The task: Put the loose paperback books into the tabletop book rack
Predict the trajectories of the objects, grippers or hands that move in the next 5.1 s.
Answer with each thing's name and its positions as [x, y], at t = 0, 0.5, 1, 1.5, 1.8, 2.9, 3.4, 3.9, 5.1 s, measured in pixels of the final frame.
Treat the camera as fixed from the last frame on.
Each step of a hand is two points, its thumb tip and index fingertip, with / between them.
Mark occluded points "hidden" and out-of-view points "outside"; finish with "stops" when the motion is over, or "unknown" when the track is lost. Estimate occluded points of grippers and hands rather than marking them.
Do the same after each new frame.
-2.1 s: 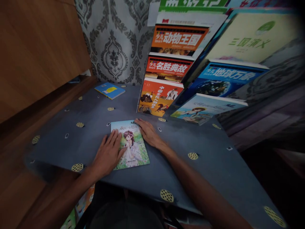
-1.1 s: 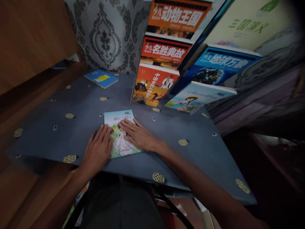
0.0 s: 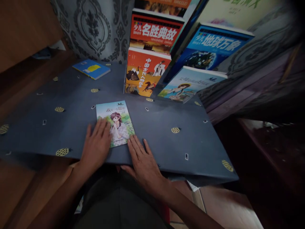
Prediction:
light blue paperback with girl and flowers on cover: [115, 123] [115, 123] [115, 123] [115, 123] [115, 123] [123, 107] [121, 99] [126, 98] [222, 77]
left hand: [111, 134]/[112, 124] [105, 146]/[109, 130] [103, 146]/[106, 129] [105, 138]/[103, 125] [105, 125]/[101, 113] [106, 90]/[113, 100] [98, 85]/[107, 98] [113, 99]/[107, 106] [186, 83]/[182, 85]
right hand: [121, 165]/[126, 140] [124, 163]/[124, 140] [105, 134]/[103, 123] [120, 117]/[122, 108] [122, 121]/[123, 111] [136, 103]/[132, 101] [139, 106]/[133, 102] [143, 102]/[138, 103] [233, 82]/[217, 75]

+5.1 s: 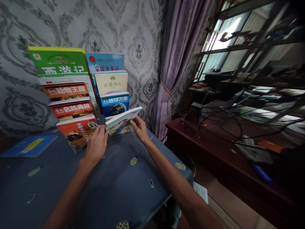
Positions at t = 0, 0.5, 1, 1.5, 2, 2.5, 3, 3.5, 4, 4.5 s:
left hand: [109, 130]/[109, 131] [109, 126]/[109, 126] [108, 128]/[105, 122] [107, 130]/[107, 128] stops
right hand: [131, 120]/[126, 117] [130, 118]/[127, 116] [130, 122]/[128, 120] [130, 122]/[128, 118] [129, 121]/[127, 118] [130, 120]/[128, 119] [130, 121]/[127, 119] [129, 123]/[129, 117] [117, 131]/[115, 130] [114, 134]/[111, 132]

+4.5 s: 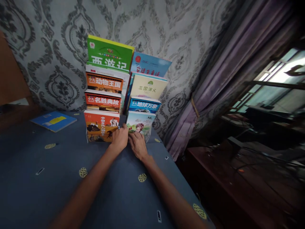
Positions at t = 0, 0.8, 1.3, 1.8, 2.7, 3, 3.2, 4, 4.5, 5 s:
left hand: [123, 131]/[124, 127] [122, 131]/[124, 126] [122, 131]/[124, 126] [122, 131]/[124, 126] [121, 157]/[125, 148] [127, 140]/[122, 127] [130, 135]/[124, 124] [131, 135]/[127, 124] [131, 129]/[129, 122] [130, 127]/[131, 124]
right hand: [129, 137]/[126, 135] [145, 133]/[143, 131] [145, 133]/[143, 132] [141, 136]/[137, 130] [139, 136]/[136, 130] [142, 133]/[141, 130] stops

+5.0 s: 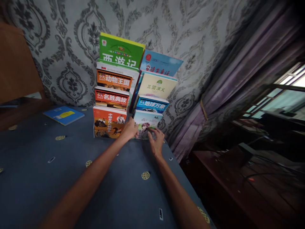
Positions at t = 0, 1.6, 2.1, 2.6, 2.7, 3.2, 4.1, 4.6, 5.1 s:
right hand: [148, 132]/[148, 129] [155, 122]/[154, 118] [154, 122]/[154, 117] [154, 121]/[155, 117] [154, 121]/[154, 117] [154, 121]/[153, 119] [153, 121]/[154, 118] stops

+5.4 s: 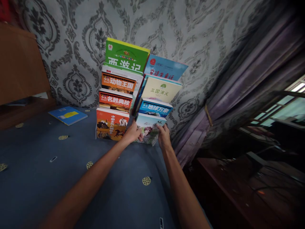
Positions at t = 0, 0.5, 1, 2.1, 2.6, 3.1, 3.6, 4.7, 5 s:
left hand: [141, 129]/[141, 123] [142, 129]/[141, 123] [142, 129]/[140, 123] [142, 129]/[140, 122] [139, 136]/[135, 121] [140, 131]/[138, 121] [141, 131]/[138, 122] [130, 160]/[131, 142] [121, 164]/[125, 148]

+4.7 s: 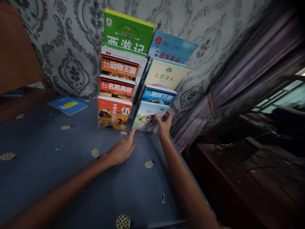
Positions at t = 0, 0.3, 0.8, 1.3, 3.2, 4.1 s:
blue paperback with yellow label: [68, 105] [68, 105] [68, 105] [68, 105] hidden [65, 155]
left hand: [133, 147]/[134, 130] [125, 150]/[128, 136] [124, 150]/[127, 137] [103, 134]/[107, 134] unknown
right hand: [156, 115]/[165, 110] [156, 116]/[165, 111] [156, 120]/[166, 114] [153, 132]/[161, 126] [137, 143]/[135, 141] [49, 170]/[49, 153]

